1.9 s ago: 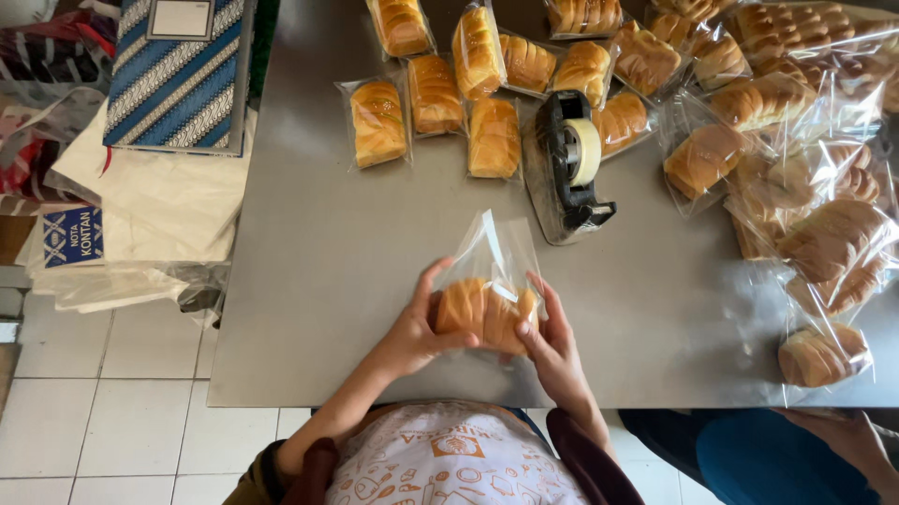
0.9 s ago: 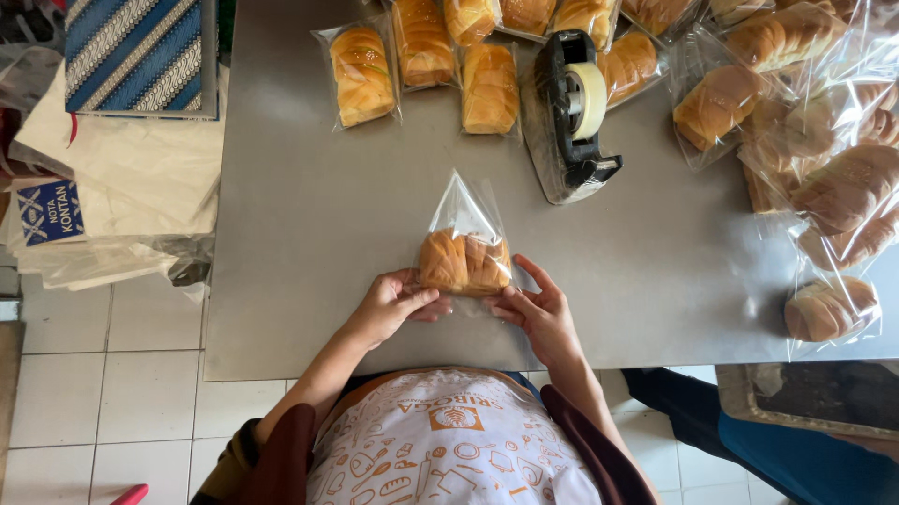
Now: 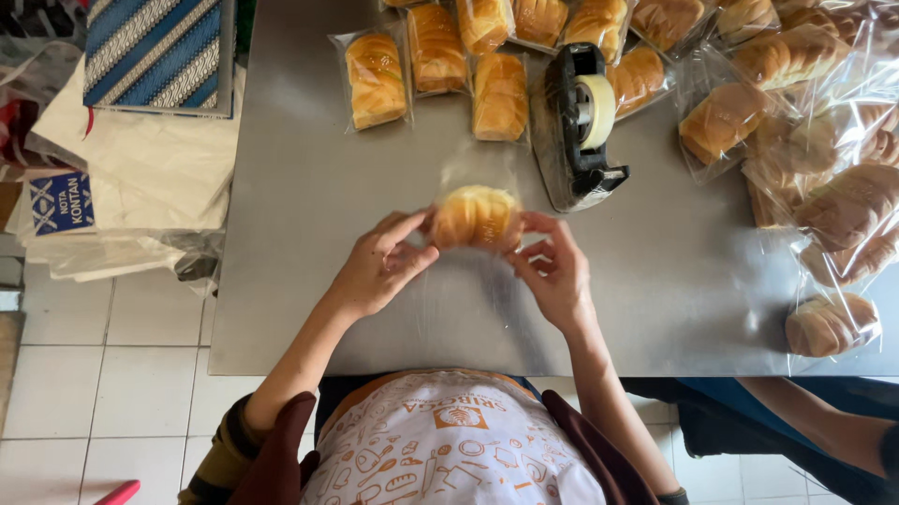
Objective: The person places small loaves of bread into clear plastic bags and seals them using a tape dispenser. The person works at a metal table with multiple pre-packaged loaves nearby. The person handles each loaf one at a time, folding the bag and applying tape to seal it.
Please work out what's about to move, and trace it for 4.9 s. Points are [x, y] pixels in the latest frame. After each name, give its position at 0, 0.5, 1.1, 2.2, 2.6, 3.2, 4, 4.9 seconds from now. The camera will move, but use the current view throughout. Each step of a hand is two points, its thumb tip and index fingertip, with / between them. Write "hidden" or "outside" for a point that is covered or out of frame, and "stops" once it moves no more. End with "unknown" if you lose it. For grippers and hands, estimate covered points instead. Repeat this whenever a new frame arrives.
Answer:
left hand: [434, 250]/[433, 213] [435, 251]/[416, 219] [410, 257]/[407, 257] [423, 251]/[427, 247] [430, 256]/[433, 253] [429, 266]/[427, 266] [443, 260]/[435, 256] [427, 248]/[416, 247]
right hand: [509, 257]/[526, 215] [510, 254]/[523, 241] [516, 273]/[529, 259] [505, 299]/[508, 281] [503, 274]/[505, 273] [496, 282]/[500, 282] [484, 269]/[493, 268] [515, 265]/[526, 272]

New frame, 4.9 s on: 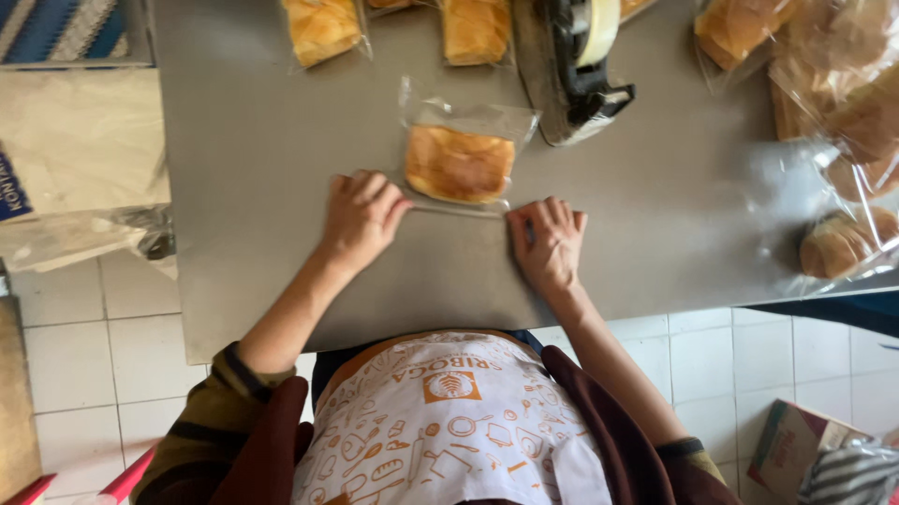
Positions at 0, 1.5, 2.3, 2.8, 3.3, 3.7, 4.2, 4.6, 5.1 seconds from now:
bread loaf in clear plastic bag: [459, 164] [451, 172] [448, 173] [448, 177] [448, 174] [446, 171] [445, 159] [453, 196] [446, 209]
left hand: [409, 205]/[396, 204] [402, 227]/[396, 220] [402, 226]/[384, 223] [397, 220]/[389, 219] [390, 225]/[386, 215] [388, 206]/[376, 201] [390, 196]/[382, 193] [397, 233]/[391, 221] [391, 246]/[393, 246]
right hand: [508, 215]/[521, 222] [466, 240]/[476, 237] [468, 239]/[486, 241] [472, 232]/[482, 235] [470, 241]/[476, 230] [483, 218]/[493, 222] [486, 202]/[495, 201] [502, 237]/[508, 235] [512, 249]/[510, 241]

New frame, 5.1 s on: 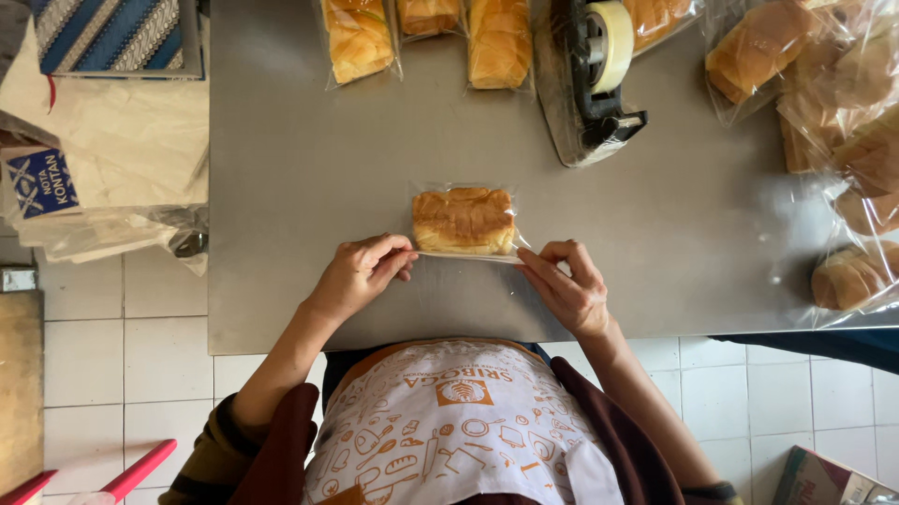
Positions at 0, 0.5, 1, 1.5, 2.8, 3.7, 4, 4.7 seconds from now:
bread loaf in clear plastic bag: [464, 222] [458, 240] [462, 253] [476, 253] [468, 226] [488, 241] [483, 247] [480, 264]
left hand: [409, 255]/[412, 255] [402, 273]/[400, 273] [402, 277]/[398, 284] [415, 270]/[420, 268] [478, 235]/[431, 178] [434, 266]/[423, 268] [431, 270]/[419, 277] [427, 295]/[434, 282]
right hand: [525, 263]/[523, 255] [515, 280]/[511, 278] [514, 295]/[513, 298] [542, 285]/[538, 275] [488, 287]/[471, 288] [547, 287]/[543, 295] [546, 285]/[546, 292] [536, 309]/[529, 300]

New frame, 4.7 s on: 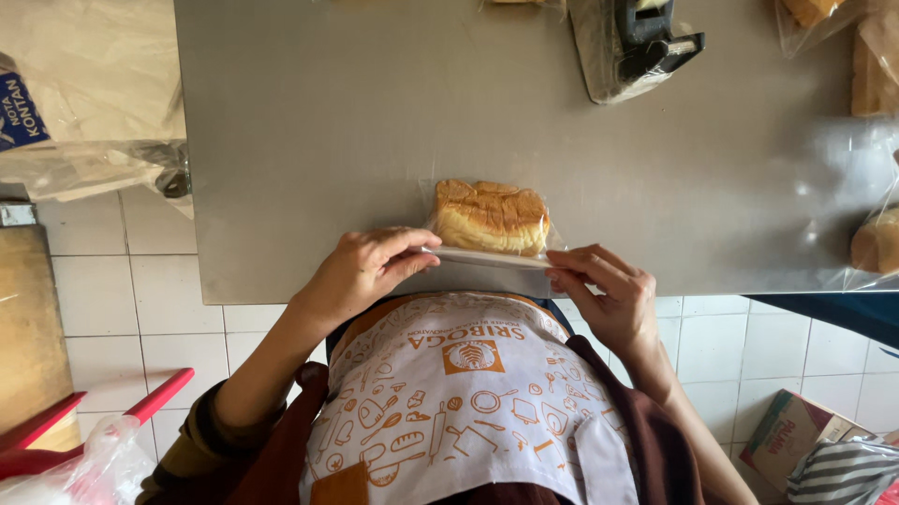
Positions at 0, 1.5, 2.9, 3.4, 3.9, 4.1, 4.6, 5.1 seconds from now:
bread loaf in clear plastic bag: [490, 219] [485, 289] [477, 192] [475, 189] [472, 189] [474, 181] [484, 206] [494, 212]
left hand: [431, 253]/[438, 239] [430, 220]/[420, 214] [433, 236]/[420, 223] [421, 206]/[402, 209] [425, 156]/[405, 174] [426, 139]/[418, 124] [468, 203]/[463, 202] [474, 207]/[466, 209]
right hand: [550, 270]/[544, 260] [573, 247]/[578, 244] [551, 225]/[548, 223] [522, 223]/[533, 219] [537, 192]/[547, 216] [537, 181]/[547, 206] [525, 210]/[535, 224] [699, 2]/[668, 24]

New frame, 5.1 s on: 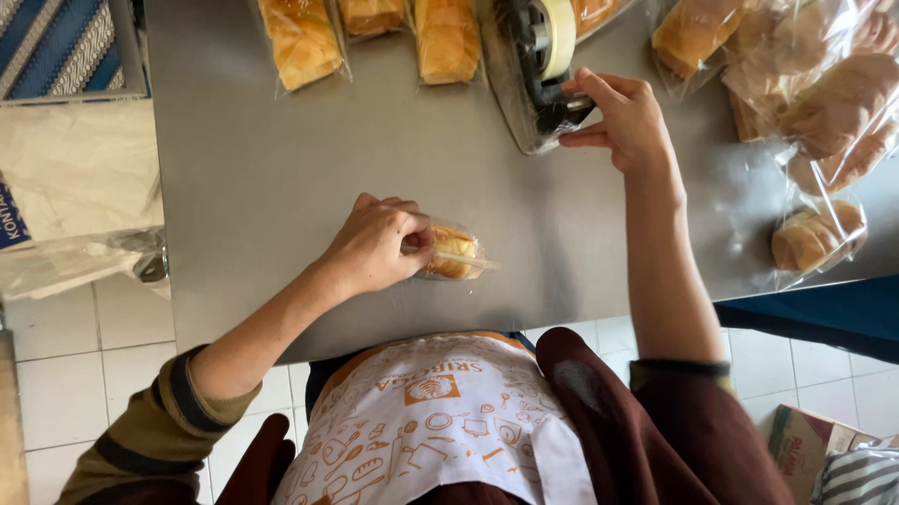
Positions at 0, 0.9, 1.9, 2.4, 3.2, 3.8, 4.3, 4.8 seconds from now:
left hand: [428, 249]/[422, 251] [432, 246]/[416, 253] [429, 250]/[418, 252] [407, 232]/[367, 245] [410, 224]/[406, 202] [414, 220]/[411, 209] [423, 218]/[418, 207] [411, 219]/[396, 199]
right hand: [580, 70]/[565, 87] [427, 267]/[400, 178] [485, 248]/[501, 264] [497, 252]/[509, 277] [577, 76]/[577, 78] [576, 135]/[582, 139] [505, 240]/[496, 180] [471, 168]/[452, 136]

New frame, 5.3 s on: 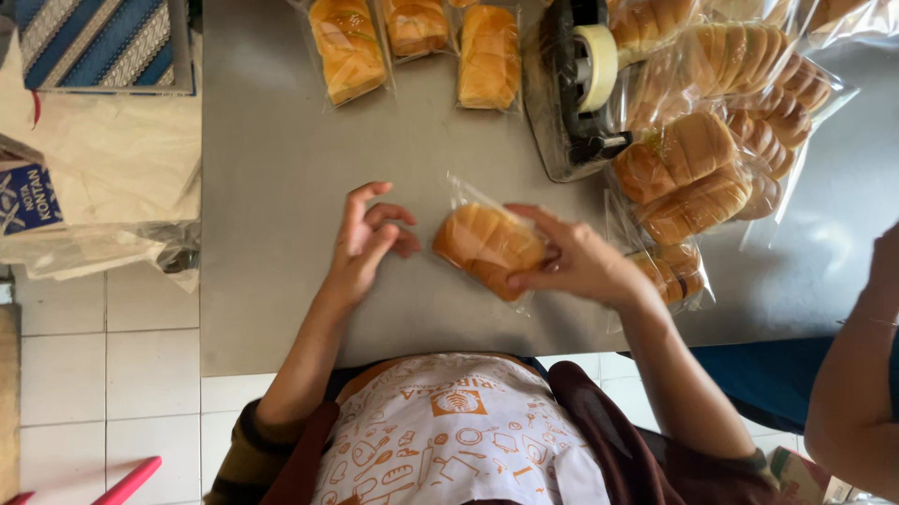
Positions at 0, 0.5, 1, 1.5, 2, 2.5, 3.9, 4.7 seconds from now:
ridged bread loaf in clear plastic bag: [674, 156] [686, 162] [491, 256] [462, 266] [463, 252] [465, 267] [459, 202] [469, 194]
left hand: [393, 226]/[386, 190] [377, 244]/[371, 220] [479, 310]/[467, 273] [438, 299]/[431, 317] [426, 288]/[401, 304] [429, 282]/[423, 273] [460, 309]/[480, 265] [399, 229]/[403, 229]
right hand: [515, 289]/[508, 205] [675, 175]/[746, 108] [535, 284]/[545, 233] [510, 290]/[509, 265] [509, 281]/[524, 260] [512, 282]/[512, 255] [483, 282]/[475, 259] [504, 268]/[497, 263]

